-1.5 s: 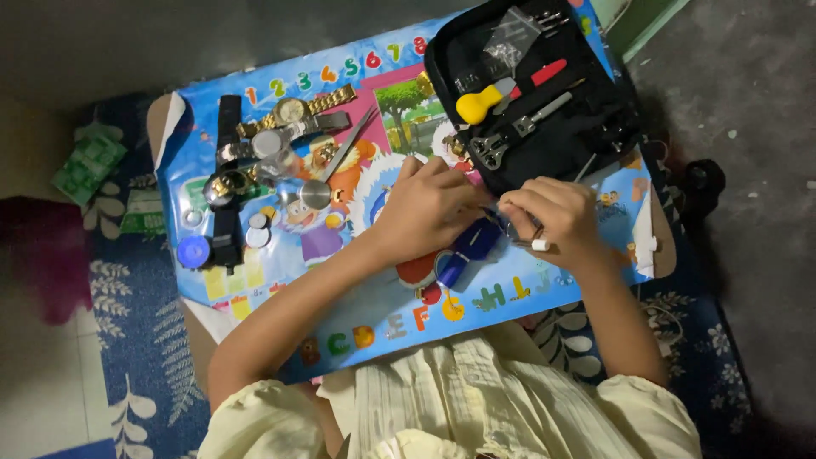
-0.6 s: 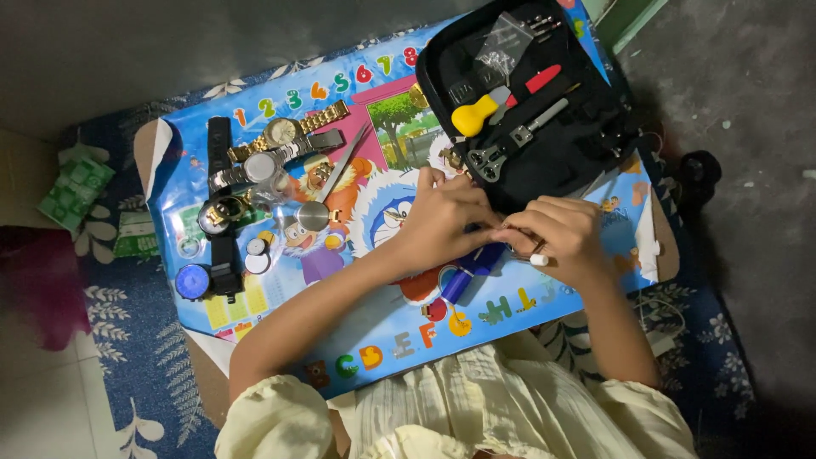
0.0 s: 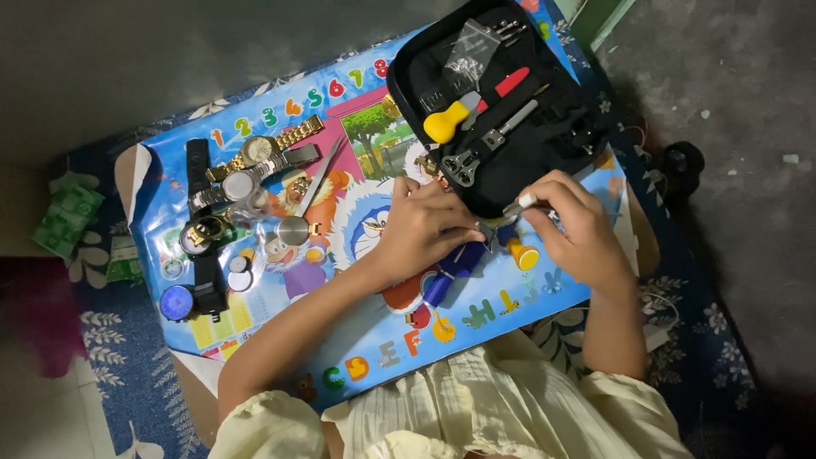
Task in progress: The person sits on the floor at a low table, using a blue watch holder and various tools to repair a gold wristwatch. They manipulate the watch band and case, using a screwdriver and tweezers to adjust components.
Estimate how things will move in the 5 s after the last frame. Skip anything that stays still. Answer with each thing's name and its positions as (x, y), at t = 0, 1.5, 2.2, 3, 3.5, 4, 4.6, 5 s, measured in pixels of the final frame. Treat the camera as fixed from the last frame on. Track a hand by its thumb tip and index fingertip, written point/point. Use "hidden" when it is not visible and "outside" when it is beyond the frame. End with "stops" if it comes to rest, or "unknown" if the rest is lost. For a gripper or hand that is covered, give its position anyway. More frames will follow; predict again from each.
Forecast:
small hammer with white tip: (529, 204) (538, 189) (517, 230) (533, 234) (541, 225) (530, 225) (528, 237) (517, 234)
right hand: (526, 208)/(519, 203) (530, 192)/(530, 189) (506, 224)/(500, 220) (520, 223)/(503, 217) (527, 217)/(522, 215) (517, 221)/(510, 229) (517, 229)/(509, 218) (509, 225)/(498, 213)

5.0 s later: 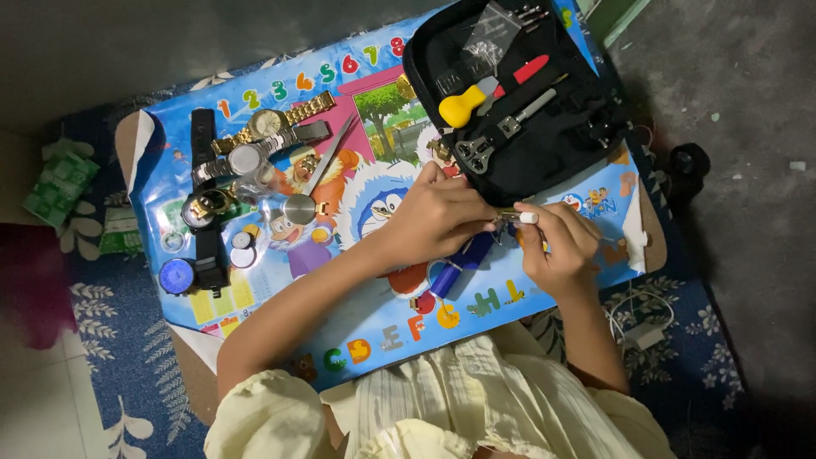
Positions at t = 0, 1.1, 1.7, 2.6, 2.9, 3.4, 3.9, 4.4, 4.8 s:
small hammer with white tip: (533, 222) (532, 223) (538, 229) (544, 225) (551, 225) (532, 222) (529, 215) (555, 231) (522, 220)
right hand: (526, 212)/(514, 200) (523, 215)/(515, 206) (527, 216)/(514, 209) (537, 207)/(526, 219) (543, 212)/(530, 219) (539, 207)/(529, 220) (537, 203)/(524, 214) (545, 216)/(525, 209) (528, 210)/(512, 208)

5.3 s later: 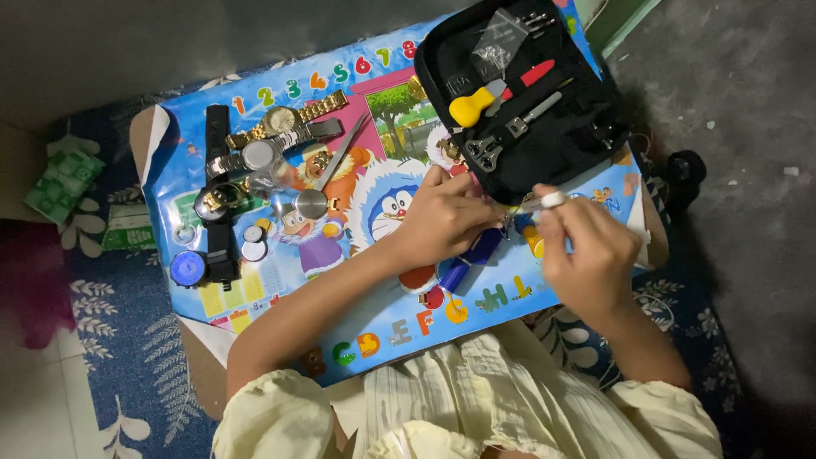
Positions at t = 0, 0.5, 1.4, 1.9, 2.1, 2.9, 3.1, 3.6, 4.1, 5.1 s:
small hammer with white tip: (558, 204) (647, 196) (552, 234) (568, 208) (564, 207) (555, 209) (555, 209) (555, 212) (557, 246) (567, 257)
left hand: (506, 215)/(498, 217) (490, 221)/(499, 211) (499, 216)/(498, 212) stops
right hand: (554, 200)/(538, 198) (639, 193)/(634, 191) (563, 240)/(552, 231) (582, 226)/(559, 212) (577, 226)/(556, 212) (572, 225)/(551, 210) (572, 224)/(552, 210) (573, 230)/(556, 214) (575, 247)/(563, 235) (604, 265)/(585, 247)

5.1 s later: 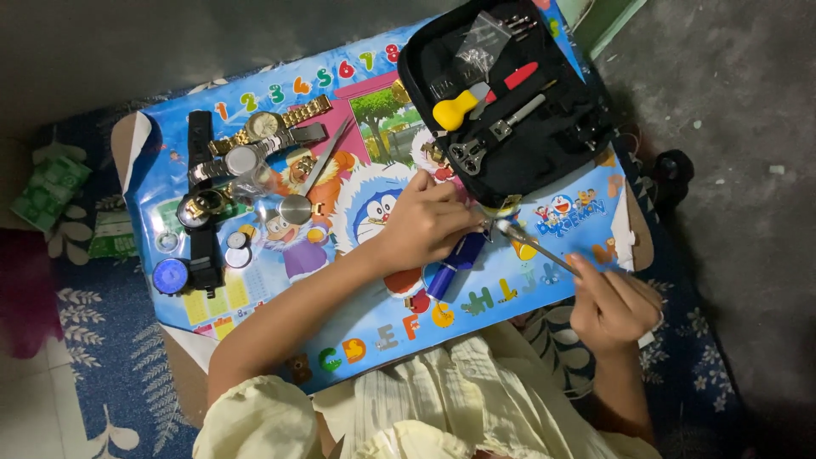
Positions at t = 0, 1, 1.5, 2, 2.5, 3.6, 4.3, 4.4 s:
small hammer with white tip: (553, 259) (537, 259) (528, 266) (522, 258) (519, 264) (550, 230) (550, 234) (570, 244)
gold wristwatch with open link band: (481, 213) (484, 213) (484, 213) (486, 211) (483, 211) (478, 210) (448, 219) (446, 217)
left hand: (483, 219)/(481, 221) (470, 227)/(478, 223) (471, 227)/(482, 220) (473, 227)/(481, 221) (470, 229)/(478, 225) (476, 217)/(480, 211) (442, 202)/(444, 198) (439, 193)/(437, 188)
right hand: (589, 266)/(570, 249) (570, 286)/(565, 266) (555, 288)/(555, 269) (541, 285)/(543, 267) (538, 290)/(539, 272) (570, 260)/(565, 239) (561, 261)/(554, 252) (577, 271)/(556, 273)

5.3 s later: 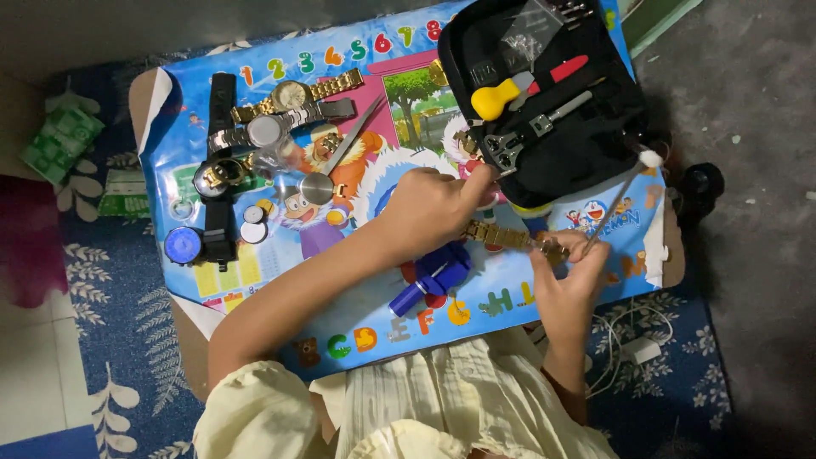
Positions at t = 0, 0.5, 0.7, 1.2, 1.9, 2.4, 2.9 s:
small hammer with white tip: (613, 210) (642, 226) (659, 230) (631, 270) (493, 341) (487, 341) (481, 367)
gold wristwatch with open link band: (479, 231) (466, 232) (461, 247) (468, 231) (456, 243) (460, 247) (461, 255)
left hand: (468, 181)/(476, 184) (461, 184)/(463, 174) (466, 199)/(459, 198) (466, 188)/(465, 184) (459, 221)/(449, 210) (453, 213)/(449, 216) (444, 223)/(450, 233)
right hand: (537, 245)/(566, 264) (547, 260)/(589, 280) (562, 262)/(598, 283) (551, 268)/(567, 292) (512, 303)/(525, 337) (514, 309)/(522, 337) (511, 309)/(520, 331)

